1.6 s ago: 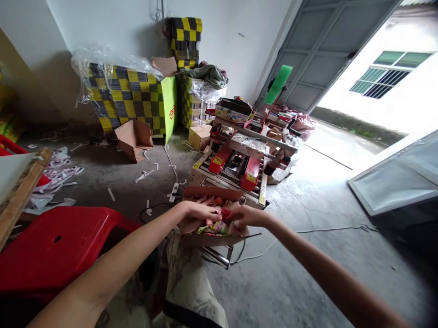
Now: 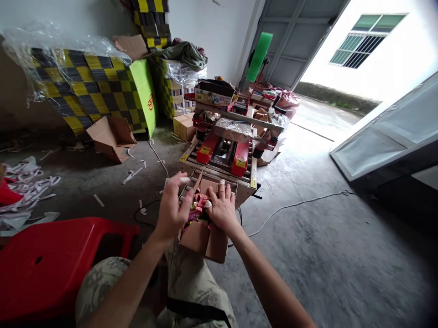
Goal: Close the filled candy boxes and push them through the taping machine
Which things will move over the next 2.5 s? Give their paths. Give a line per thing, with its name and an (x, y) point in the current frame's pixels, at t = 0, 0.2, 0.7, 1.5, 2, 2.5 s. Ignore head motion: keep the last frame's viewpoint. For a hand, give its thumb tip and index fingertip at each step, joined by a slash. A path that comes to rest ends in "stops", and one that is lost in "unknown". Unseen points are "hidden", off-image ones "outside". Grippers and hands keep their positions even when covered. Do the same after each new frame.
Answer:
cardboard candy box: (207, 221) (211, 223) (213, 221) (215, 221) (217, 221) (210, 220)
left hand: (193, 195)/(192, 182) (202, 200)/(203, 184) (218, 219)/(217, 204) (222, 210)/(218, 195) (226, 219)/(228, 212) (221, 207)/(225, 198)
right hand: (207, 201)/(211, 188) (209, 201)/(214, 182) (231, 195)/(234, 181) (231, 204)/(236, 187) (238, 206)/(238, 189) (224, 201)/(225, 189)

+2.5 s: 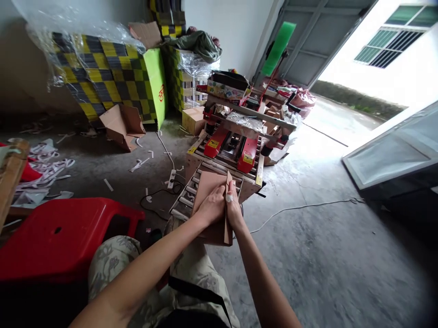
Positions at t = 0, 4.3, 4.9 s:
left hand: (225, 198)/(230, 190) outside/(147, 315) outside

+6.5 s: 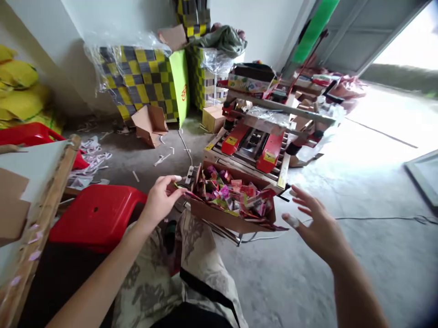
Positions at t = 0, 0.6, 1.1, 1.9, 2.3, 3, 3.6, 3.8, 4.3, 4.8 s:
left hand: (185, 190)/(181, 183) (216, 177)/(218, 171) (203, 173)/(199, 173) (223, 208)/(220, 198) (226, 210)/(221, 199) (224, 199)/(223, 191) (227, 220)/(225, 196) (228, 224)/(225, 200) (227, 221)/(228, 201) (214, 213)/(227, 179)
right hand: (278, 214)/(285, 188) (314, 202)/(315, 198) (246, 207)/(238, 196) (270, 216)/(274, 212) (250, 237)/(235, 215) (237, 201)/(238, 184) (231, 195)/(227, 191) (233, 178)/(236, 162) (228, 209)/(225, 192) (225, 203)/(226, 185)

